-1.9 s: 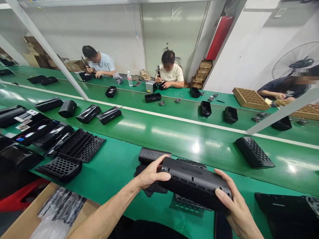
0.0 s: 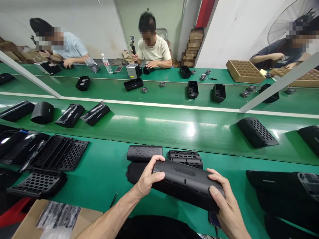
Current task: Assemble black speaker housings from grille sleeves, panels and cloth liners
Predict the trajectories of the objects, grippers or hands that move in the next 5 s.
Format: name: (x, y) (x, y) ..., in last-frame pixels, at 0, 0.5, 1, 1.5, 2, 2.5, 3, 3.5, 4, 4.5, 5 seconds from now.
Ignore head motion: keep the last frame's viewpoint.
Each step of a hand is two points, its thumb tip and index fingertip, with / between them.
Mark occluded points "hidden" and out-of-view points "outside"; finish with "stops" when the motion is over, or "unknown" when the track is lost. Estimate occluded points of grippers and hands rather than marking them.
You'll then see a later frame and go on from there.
black speaker housing with grille: (187, 184) (196, 128) (203, 130) stops
black cloth liner: hidden hidden (147, 176) (157, 180) (184, 185) (186, 186) (186, 186) (187, 187) (184, 192) (180, 194) (180, 195)
black perforated grille panel: (186, 189) (186, 189) (186, 189) (186, 189) (186, 189) (186, 189) (186, 189) (187, 190) (183, 195) (181, 199) (180, 199)
pile of black cloth liners: (136, 173) (136, 173) (136, 173) (136, 173) (136, 173) (149, 179) (148, 178) (148, 177) (143, 176) stops
left hand: (164, 176)/(163, 162) (157, 141)/(157, 142) (152, 173)/(151, 175) (166, 188)/(165, 192) (168, 181)/(168, 176) (159, 175)/(158, 177) (167, 173)/(167, 172) (143, 171)/(142, 166) (169, 179)/(166, 182) (165, 183)/(162, 185) (163, 180)/(159, 186)
right hand: (214, 185)/(210, 180) (207, 135)/(211, 131) (212, 133)/(221, 132) (165, 179)/(169, 188) (197, 182)/(201, 188) (198, 185)/(202, 187) (198, 184)/(201, 183) (198, 184)/(201, 184) (199, 192)/(200, 189) (197, 192)/(199, 189) (198, 191)/(199, 191)

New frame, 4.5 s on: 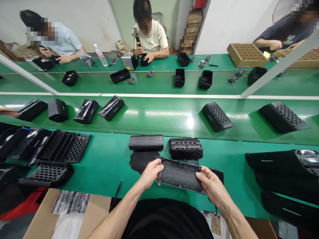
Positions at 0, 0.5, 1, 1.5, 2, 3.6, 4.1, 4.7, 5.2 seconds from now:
black cloth liner: (180, 175) (180, 176) (179, 177) (180, 177) (180, 176) hidden (154, 156) hidden hidden
black perforated grille panel: (180, 177) (180, 177) (179, 178) (180, 178) (181, 176) hidden (156, 155) (94, 205) (65, 214)
black speaker shell with logo: (282, 161) (282, 161) (282, 161) (282, 161) (282, 161) (281, 156) (246, 157) (173, 157) (152, 165)
left hand: (166, 166)/(162, 169) (164, 163)/(160, 169) (163, 163)/(161, 169) (162, 166)/(164, 166) (162, 165)/(164, 162) unknown
right hand: (196, 172)/(198, 170) (196, 170)/(198, 171) (196, 171)/(196, 170) (200, 172)/(199, 169) (200, 173)/(198, 168) (286, 155)/(300, 143) unknown

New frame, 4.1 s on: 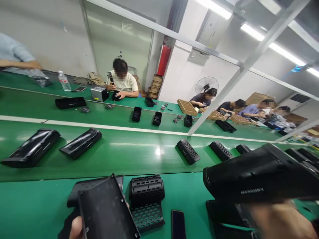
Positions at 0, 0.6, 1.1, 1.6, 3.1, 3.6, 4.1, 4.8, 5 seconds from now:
black perforated grille panel: (106, 211) (102, 236) (96, 231) (98, 236) hidden hidden hidden hidden hidden
black speaker shell with logo: (192, 191) (134, 203) (113, 215) (115, 220) (120, 198) outside (124, 204) (129, 232) outside
left hand: (80, 213)/(113, 192) outside/(124, 197) outside/(123, 193) outside/(123, 193) (90, 205)/(115, 174) outside/(94, 160) (80, 229)/(115, 184) outside/(102, 198) (100, 228)/(109, 207)

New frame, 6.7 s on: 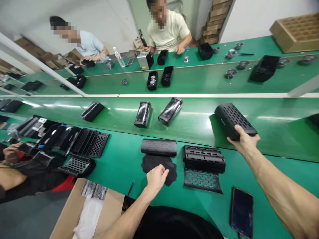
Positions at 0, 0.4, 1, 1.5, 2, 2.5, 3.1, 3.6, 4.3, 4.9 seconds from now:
black speaker shell with logo: (235, 121) (244, 129) stops
black cloth liner: (159, 169) (159, 169) (167, 183) (184, 193) (200, 183) (198, 179) (196, 192) (193, 202) (187, 199) (186, 199)
black perforated grille panel: (202, 180) (202, 180) (202, 180) (202, 180) (202, 180) (199, 182) (196, 193) (193, 202) (195, 191) (189, 191)
left hand: (167, 170)/(164, 172) (166, 174)/(166, 178) (160, 183)/(163, 166) (176, 186)/(178, 182) (191, 176)/(195, 174) (186, 171)/(183, 167) (185, 180)/(180, 175) (179, 186)/(180, 181) (182, 187)/(183, 181) (182, 186)/(185, 181)
right hand: (235, 124)/(248, 125) (240, 149)/(240, 147) (170, 196)/(172, 195) (195, 187)/(193, 186) (213, 182)/(213, 184) (215, 176)/(219, 174) (211, 187)/(218, 193) (215, 200)/(219, 195) (193, 190)/(191, 192) (195, 192)/(193, 193)

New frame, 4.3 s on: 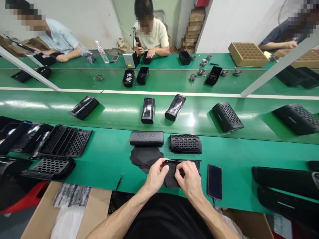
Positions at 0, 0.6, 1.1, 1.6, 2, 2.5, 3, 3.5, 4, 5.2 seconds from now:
black cloth liner: (174, 175) (173, 175) (172, 176) (181, 175) (181, 175) (181, 174) (182, 173) (184, 172) stops
black perforated grille panel: (180, 169) (176, 170) (174, 171) (181, 176) (181, 176) (182, 174) (182, 173) (184, 172) stops
left hand: (169, 166)/(170, 162) (170, 166)/(172, 162) (171, 166)/(172, 163) (168, 163)/(170, 161) (167, 161)/(168, 160) (168, 160)/(168, 157) (165, 163)/(168, 155) (167, 164)/(168, 154) (166, 166)/(168, 154) (165, 167)/(169, 153)
right hand: (179, 169)/(177, 171) (180, 170)/(179, 171) (180, 168)/(179, 165) (195, 165)/(198, 162) (197, 170)/(197, 170) (199, 168)/(197, 168) (201, 170)/(199, 164) (203, 168)/(200, 163) (204, 167)/(200, 162) (209, 164)/(202, 160)

